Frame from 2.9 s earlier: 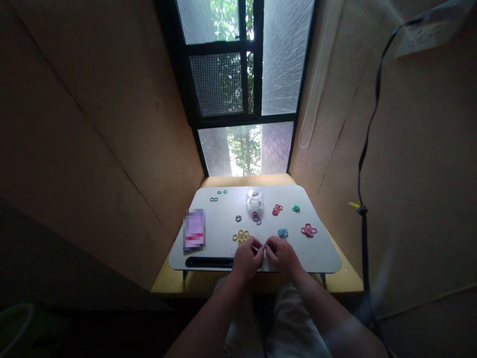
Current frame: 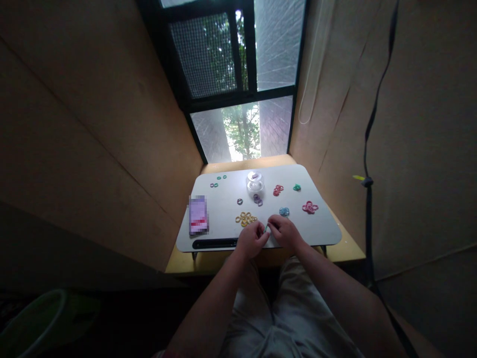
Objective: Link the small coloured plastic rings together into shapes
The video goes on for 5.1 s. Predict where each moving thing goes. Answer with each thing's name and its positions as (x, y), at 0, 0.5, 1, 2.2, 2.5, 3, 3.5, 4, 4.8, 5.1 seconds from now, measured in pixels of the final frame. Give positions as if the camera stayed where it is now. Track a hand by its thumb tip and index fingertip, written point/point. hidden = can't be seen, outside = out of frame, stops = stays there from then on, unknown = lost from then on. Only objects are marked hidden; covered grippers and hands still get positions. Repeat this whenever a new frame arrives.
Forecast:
left hand: (268, 233)/(264, 235) (266, 227)/(263, 216) (264, 227)/(263, 229) (267, 232)/(266, 236) (268, 232)/(264, 240) (265, 227)/(264, 240) (261, 228)/(265, 232) (262, 230)/(263, 232) (263, 227)/(263, 227) (265, 226)/(263, 228)

